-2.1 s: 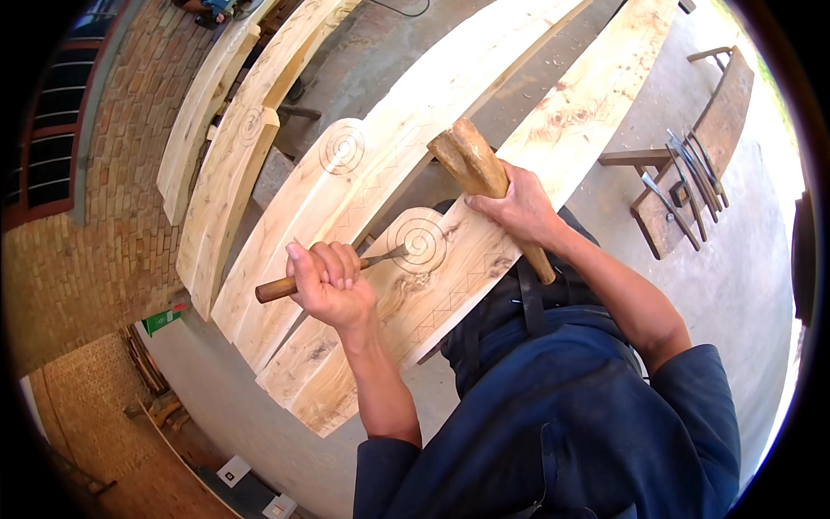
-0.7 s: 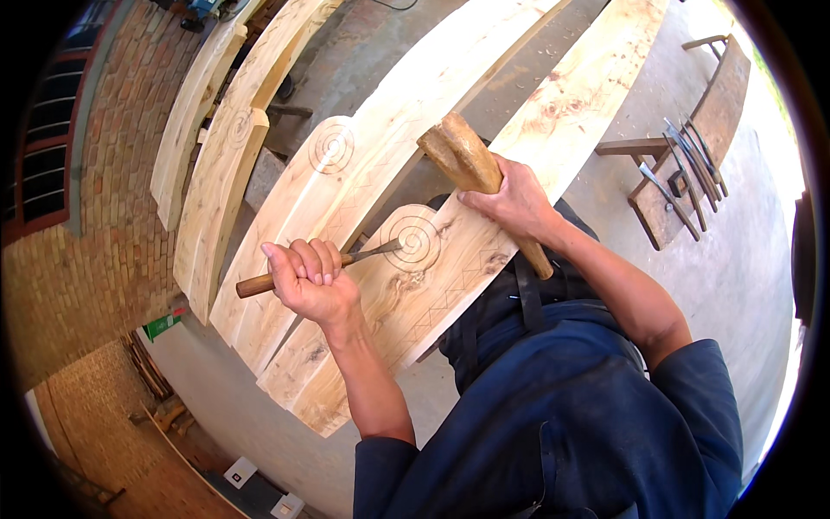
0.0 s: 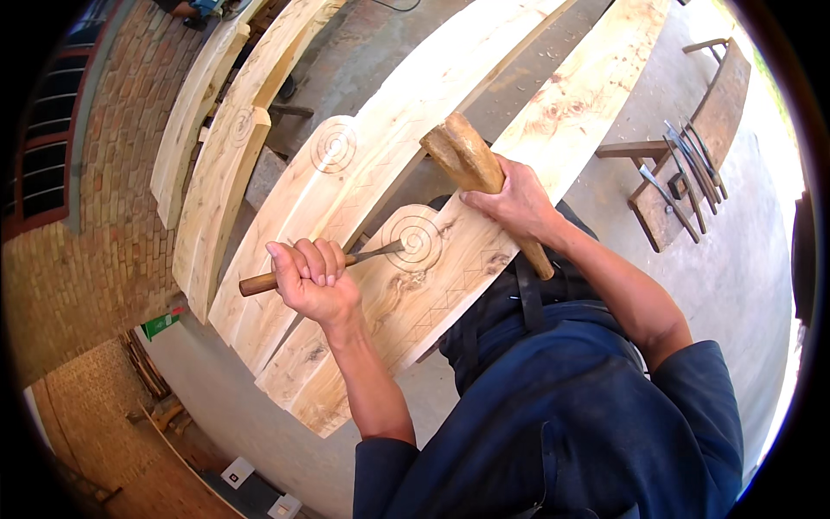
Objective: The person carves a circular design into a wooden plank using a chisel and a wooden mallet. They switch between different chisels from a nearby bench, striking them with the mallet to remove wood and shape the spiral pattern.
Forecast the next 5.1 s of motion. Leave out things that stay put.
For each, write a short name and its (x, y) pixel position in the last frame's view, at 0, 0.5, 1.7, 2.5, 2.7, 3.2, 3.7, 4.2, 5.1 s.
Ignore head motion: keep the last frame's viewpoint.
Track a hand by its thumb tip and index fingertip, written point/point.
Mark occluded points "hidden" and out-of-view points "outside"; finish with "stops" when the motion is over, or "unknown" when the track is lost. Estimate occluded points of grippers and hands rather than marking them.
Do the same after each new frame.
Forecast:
wooden mallet: (485, 186) (485, 185) (485, 185) (412, 175) (268, 216) (181, 277) (312, 187) (446, 178) (493, 189)
chisel with brown wooden handle and flared blade: (323, 266) (320, 266) (320, 267) (332, 267) (322, 270) (321, 265) (319, 260) (318, 255) (333, 291)
left hand: (262, 246)/(299, 276) (261, 247)/(297, 276) (255, 253)/(293, 277) (305, 231)/(331, 265) (319, 240)/(320, 233) (367, 240)/(319, 231) (327, 250)/(303, 229) (276, 219)/(310, 258) (272, 282)/(312, 303)
right hand: (466, 194)/(472, 173) (467, 193)/(473, 172) (467, 196)/(472, 174) (418, 204)/(416, 156) (305, 225)/(278, 156) (177, 277)/(177, 244) (244, 271)/(224, 256) (458, 203)/(440, 155) (500, 215)/(490, 183)

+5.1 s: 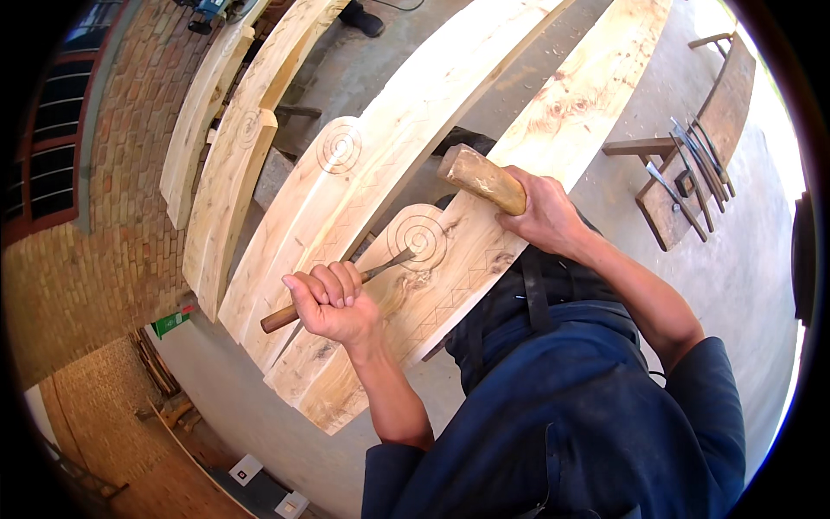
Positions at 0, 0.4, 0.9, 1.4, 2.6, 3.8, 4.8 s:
wooden mallet: (498, 188) (498, 188) (497, 188) (496, 187) (333, 185) (288, 256) (248, 287)
chisel with brown wooden handle and flared blade: (338, 289) (342, 298) (344, 304) (330, 256) hidden (350, 282) (348, 279)
left hand: (278, 280)/(318, 301) (279, 297)/(324, 316) (279, 313)/(325, 322) (283, 220)/(323, 257) (368, 232)/(342, 222) (372, 256)/(354, 244) (366, 248)/(337, 230)
right hand: (505, 213)/(495, 181) (504, 212)/(495, 182) (504, 215)/(496, 182) (499, 217)/(495, 184) (300, 246)/(274, 233) (304, 250)/(280, 219) (251, 278)/(223, 249)

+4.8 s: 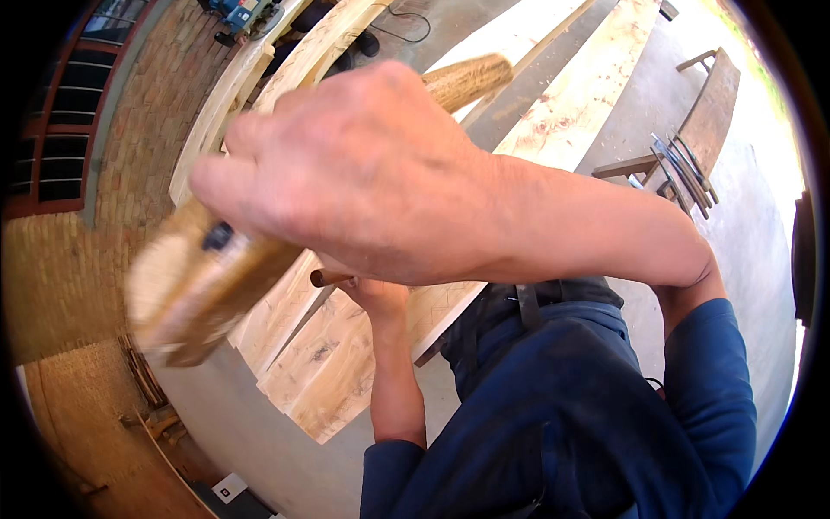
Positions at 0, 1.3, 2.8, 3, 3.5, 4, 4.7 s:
wooden mallet: (285, 221) (496, 198) (294, 228) (380, 197) (442, 194) (395, 186) (504, 161)
chisel with brown wooden handle and flared blade: (353, 272) (348, 272) (353, 270) (364, 264) (360, 274) (383, 250) (353, 284)
left hand: (372, 244)/(346, 228) (293, 255)/(334, 281) (371, 242)/(346, 240) (371, 231)/(380, 257) (347, 249)/(371, 276) (389, 212)/(404, 241) (306, 273)/(348, 292)
right hand: (288, 216)/(273, 184) (480, 210)/(486, 191) (316, 208)/(313, 193) (378, 194)/(365, 170) (463, 195)/(442, 168) (412, 182)/(360, 147) (489, 186)/(495, 151)

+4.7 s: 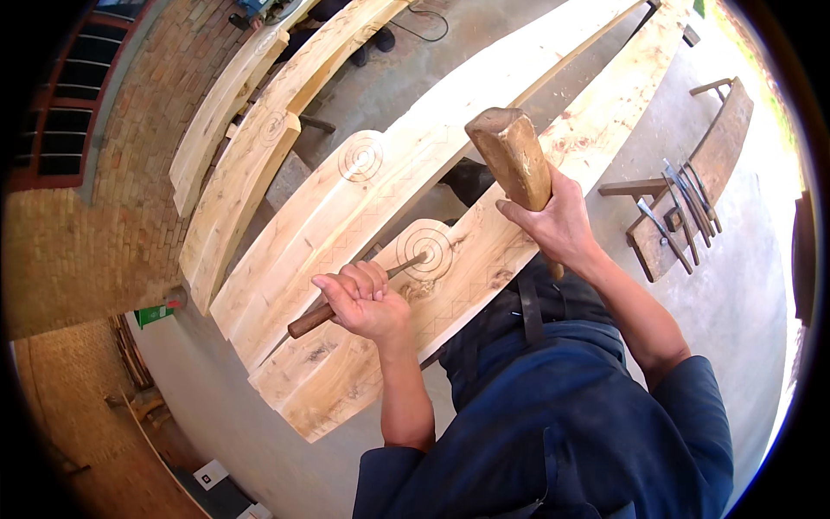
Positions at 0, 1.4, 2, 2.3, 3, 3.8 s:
wooden mallet: (521, 178) (623, 185) (681, 233) (670, 281) (748, 254) (532, 174)
chisel with brown wooden handle and flared blade: (358, 293) (485, 280) (467, 272) (467, 254) (463, 246) (452, 244)
left hand: (309, 279)/(351, 301) (531, 251)/(496, 281) (492, 228)/(470, 268) (478, 209)/(460, 255) (476, 199)/(460, 245) (463, 200)/(452, 248)
right hand: (505, 202)/(512, 167) (594, 203)/(599, 183) (626, 218)/(658, 175) (590, 241)/(616, 134) (712, 219)/(740, 126) (550, 195)/(576, 111)

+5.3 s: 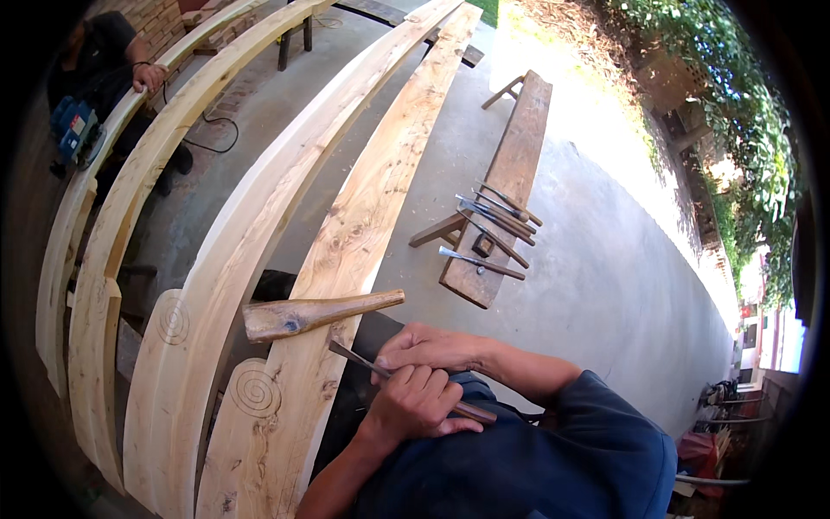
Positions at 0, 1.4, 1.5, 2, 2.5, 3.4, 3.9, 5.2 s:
wooden mallet: (311, 314) (311, 314) (311, 314) (311, 314) (311, 314) (311, 314) (311, 314) (296, 305)
narrow chisel with dark wooden handle: hidden hidden hidden hidden (510, 233) (493, 228) (328, 375) (289, 351)
left hand: (481, 418)/(436, 399) (386, 385)/(383, 385) (386, 385)/(382, 385) (391, 387)/(387, 390) (389, 388)/(385, 391) (398, 383)/(386, 373) (357, 372)/(324, 351) (315, 336)/(278, 328)
right hand: (378, 360)/(386, 381) (490, 228)/(494, 231) (496, 236)/(500, 240) (500, 245)/(502, 245) (533, 251)/(535, 246) (508, 237)/(501, 233) (382, 262)/(376, 233) (316, 316)/(307, 283)

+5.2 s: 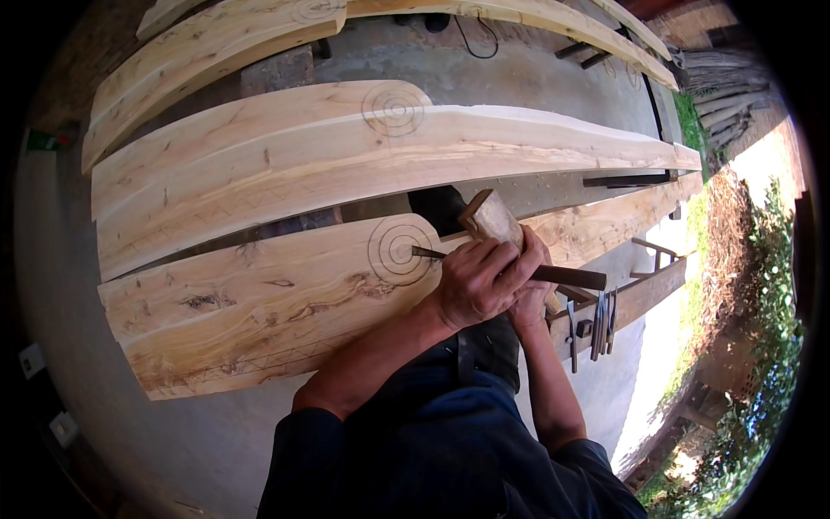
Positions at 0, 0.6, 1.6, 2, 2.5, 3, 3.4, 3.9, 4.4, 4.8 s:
wooden mallet: (499, 231) (604, 234) (622, 240) (617, 241) (722, 244) (638, 245) (653, 238) (674, 185) (647, 188) (662, 188)
narrow chisel with dark wooden handle: (511, 266) (507, 254) (499, 252) (495, 243) (489, 244) (503, 277) (490, 238) (480, 227) stops
left hand: (542, 280)/(541, 248) (544, 265)/(527, 240) (532, 261)/(508, 236) (551, 243)/(522, 245) (536, 226)/(510, 242) (546, 270)/(517, 278) (519, 221)/(506, 228) (506, 206)/(497, 209) (516, 211)/(497, 227) (521, 195)/(502, 221)
right hand: (502, 254)/(523, 228) (612, 240)/(601, 214) (597, 250)/(639, 206) (605, 250)/(655, 214) (663, 234)/(704, 206) (602, 259)/(639, 223) (610, 248)/(648, 221) (658, 198)/(690, 151) (600, 211)/(636, 175) (608, 202)/(642, 179)

